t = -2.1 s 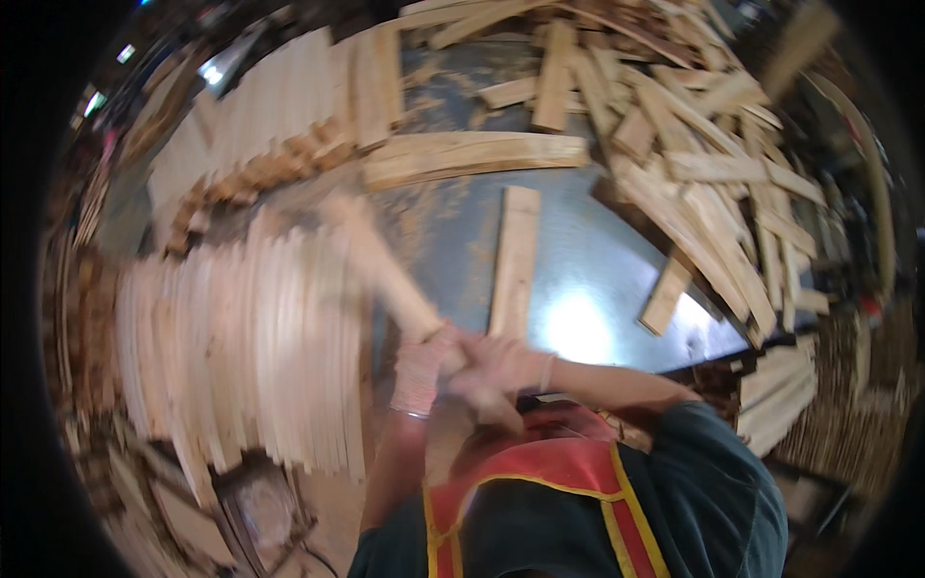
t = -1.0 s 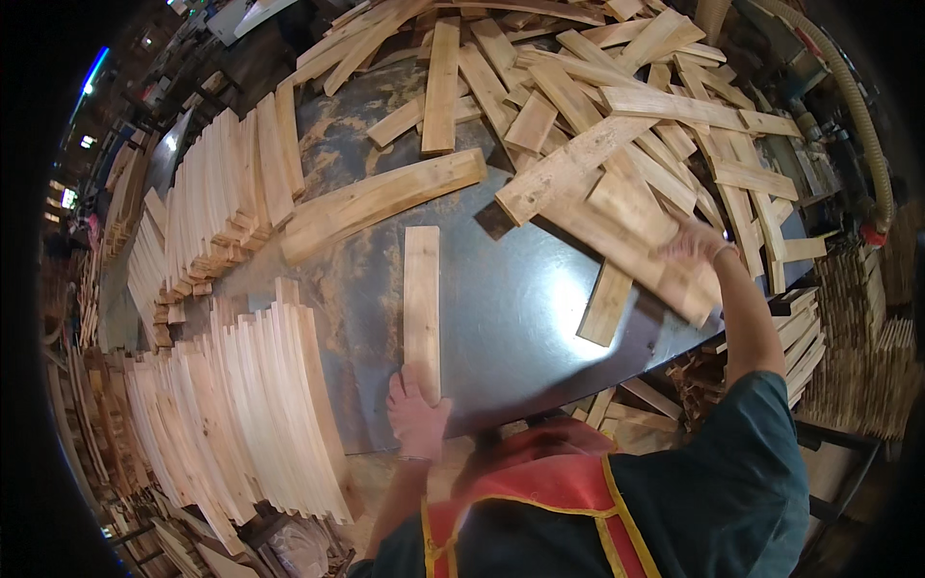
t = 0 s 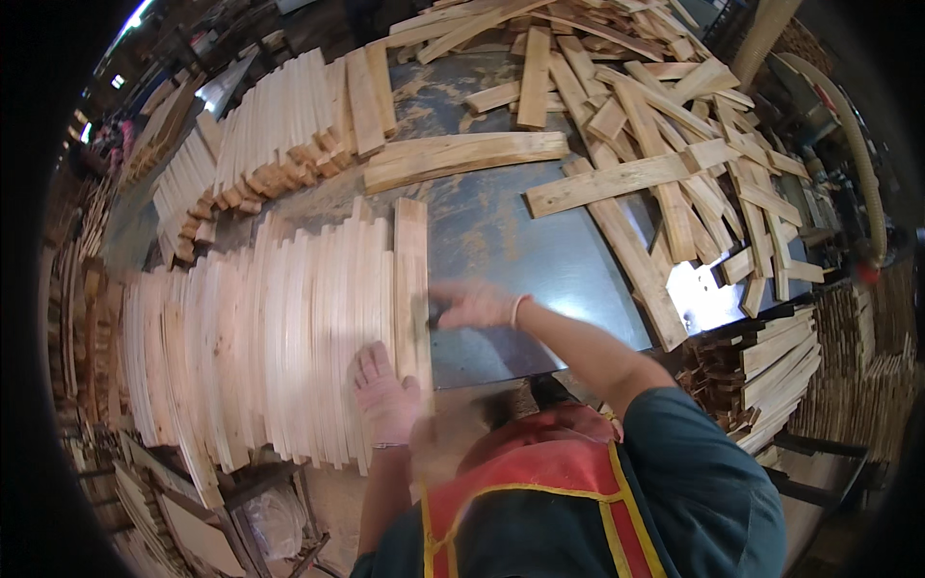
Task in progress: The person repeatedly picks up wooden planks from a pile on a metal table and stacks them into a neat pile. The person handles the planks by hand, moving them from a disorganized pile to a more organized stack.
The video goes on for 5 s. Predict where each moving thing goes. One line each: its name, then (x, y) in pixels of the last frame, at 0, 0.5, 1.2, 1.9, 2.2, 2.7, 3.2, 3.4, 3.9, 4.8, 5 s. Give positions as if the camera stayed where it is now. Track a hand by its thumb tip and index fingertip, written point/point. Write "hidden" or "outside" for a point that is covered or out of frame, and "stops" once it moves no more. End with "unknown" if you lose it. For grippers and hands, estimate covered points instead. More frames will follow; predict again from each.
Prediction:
pair of wooden planks: (412, 318) (409, 292) (401, 318) hidden hidden hidden hidden hidden hidden hidden hidden
knotty wooden plank: (607, 184) (599, 218) (544, 258) (402, 322) (402, 322) hidden hidden hidden hidden hidden hidden
slim wooden plank: (658, 166) (658, 166) (619, 223) (419, 330) (419, 330) hidden hidden hidden hidden hidden hidden
long wooden plank: (626, 253) (626, 253) (626, 253) (626, 253) (595, 253) (441, 309) (430, 308) hidden hidden hidden hidden
stacked tan wooden planks: (465, 156) (465, 156) (465, 156) (465, 156) (465, 156) (444, 162) (514, 230) (452, 310) (414, 311) hidden hidden
narrow tan wooden plank: hidden hidden hidden hidden hidden hidden hidden hidden (572, 108) (641, 235) (525, 254)
left hand: (415, 381)/(375, 346) (416, 393)/(374, 354) (518, 361)/(499, 330) (459, 403)/(429, 369) (518, 368)/(488, 326) (441, 377)/(421, 343) (437, 371)/(407, 345) (436, 353)/(410, 329) (438, 366)/(420, 337) (620, 275)/(594, 243) (529, 295)/(502, 278)
right hand: (443, 322)/(435, 281) (560, 255)/(548, 227) (596, 298)/(599, 267) (491, 299)/(501, 281) (581, 263)/(605, 233) (530, 171)/(515, 136) (553, 316)/(542, 290) (479, 416)/(470, 400) (552, 207)/(548, 180) (621, 270)/(632, 242) (615, 282)/(614, 260)

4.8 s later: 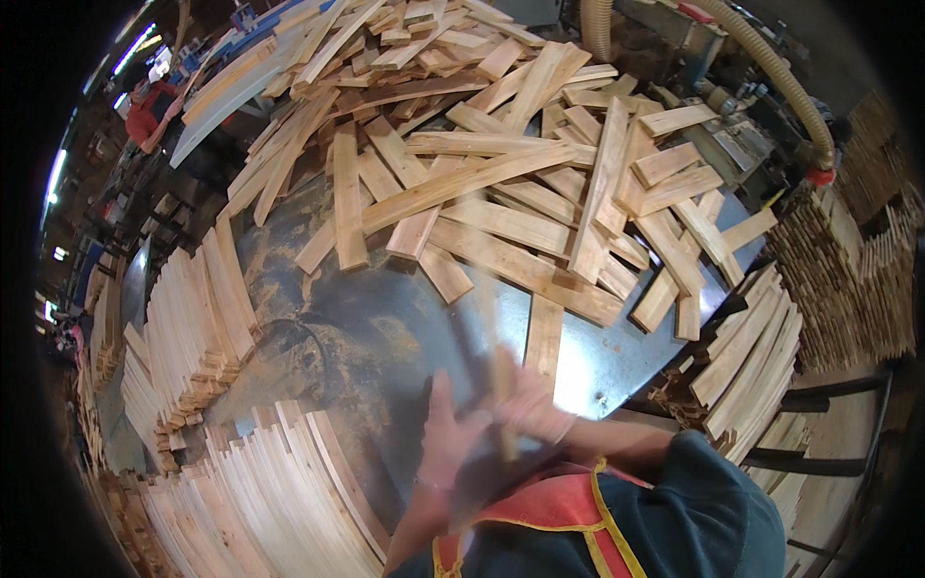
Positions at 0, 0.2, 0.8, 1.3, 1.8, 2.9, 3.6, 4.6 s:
narrow tan wooden plank: (494, 354) (395, 413) (350, 481) (350, 481) (350, 481) hidden hidden hidden
small bunch of wooden planks: (604, 188) (604, 188) (596, 194) (560, 313) (529, 409) (393, 427) (422, 399) (422, 399)
wide wooden plank: hidden hidden hidden hidden hidden (512, 443) (341, 438) (318, 496)
left hand: (481, 414)/(450, 381) (419, 444)/(394, 431) (404, 481)/(362, 455) (490, 399)/(465, 367) (515, 469)/(499, 454) (424, 560)/(395, 569) (428, 566)/(444, 556) (394, 558)/(347, 546)
right hand: (490, 395)/(500, 348) (485, 415)/(486, 378) (628, 202)/(613, 209) (563, 375)/(540, 374) (513, 471)/(511, 466) (414, 513)/(398, 478) (418, 442)/(360, 416) (385, 479)/(375, 469)

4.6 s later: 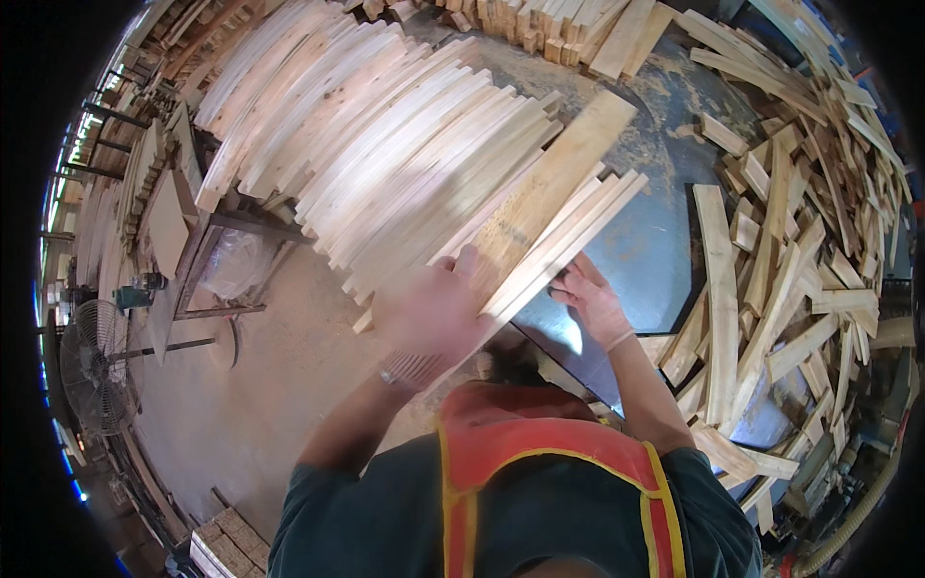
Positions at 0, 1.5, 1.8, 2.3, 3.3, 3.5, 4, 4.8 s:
wide wooden plank: (538, 205) (242, 127) (254, 123) stops
large bundle of wooden planks: hidden (506, 257) (506, 257) (535, 278) (773, 187) (553, 301) (525, 273) (512, 248)
left hand: (483, 318)/(463, 253) (242, 182)/(228, 170) (321, 282)/(319, 281) (411, 352)/(413, 341) (602, 234)/(579, 108) (500, 263)/(509, 200) (382, 245)/(380, 215) (396, 281)/(410, 268)
right hand: (575, 273)/(562, 254) (665, 333)/(689, 310) (704, 303)/(729, 293) (566, 298)/(585, 283) (730, 293)/(752, 260) (607, 321)/(629, 298) (570, 317)/(597, 294) (605, 276)/(617, 272)

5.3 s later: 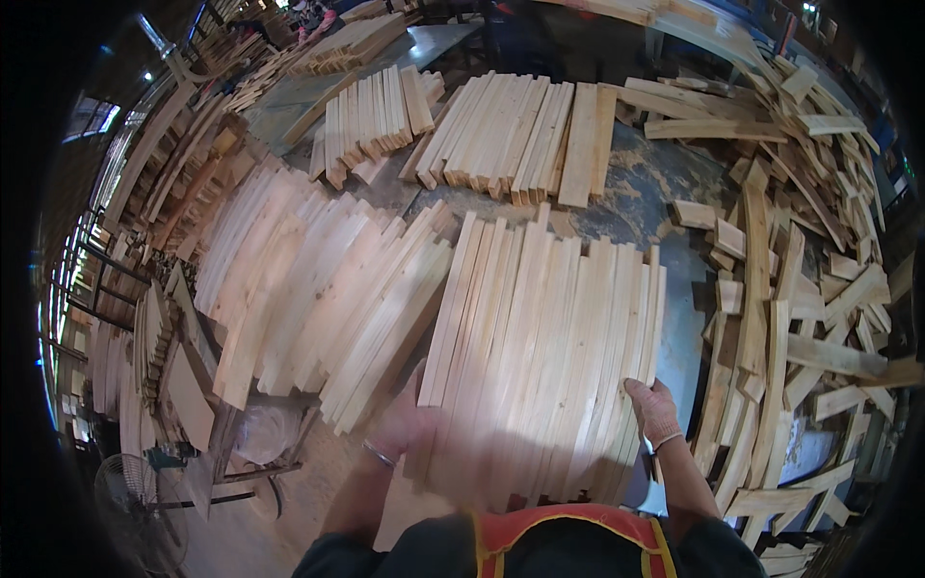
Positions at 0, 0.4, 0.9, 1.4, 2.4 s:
large bundle of wooden planks: (542, 358) (475, 135) (480, 106) (558, 105) (558, 105)
bunch of long tan planks: hidden hidden hidden (745, 299) (702, 294)
left hand: (448, 414)/(436, 358) (409, 191)/(416, 167) (420, 118)/(406, 120) (511, 242)/(519, 208) (640, 366)/(632, 335)
right hand: (629, 380)/(631, 370) (599, 169)/(601, 173) (558, 143)/(564, 140) (766, 360)/(792, 355) (690, 353)/(716, 329)

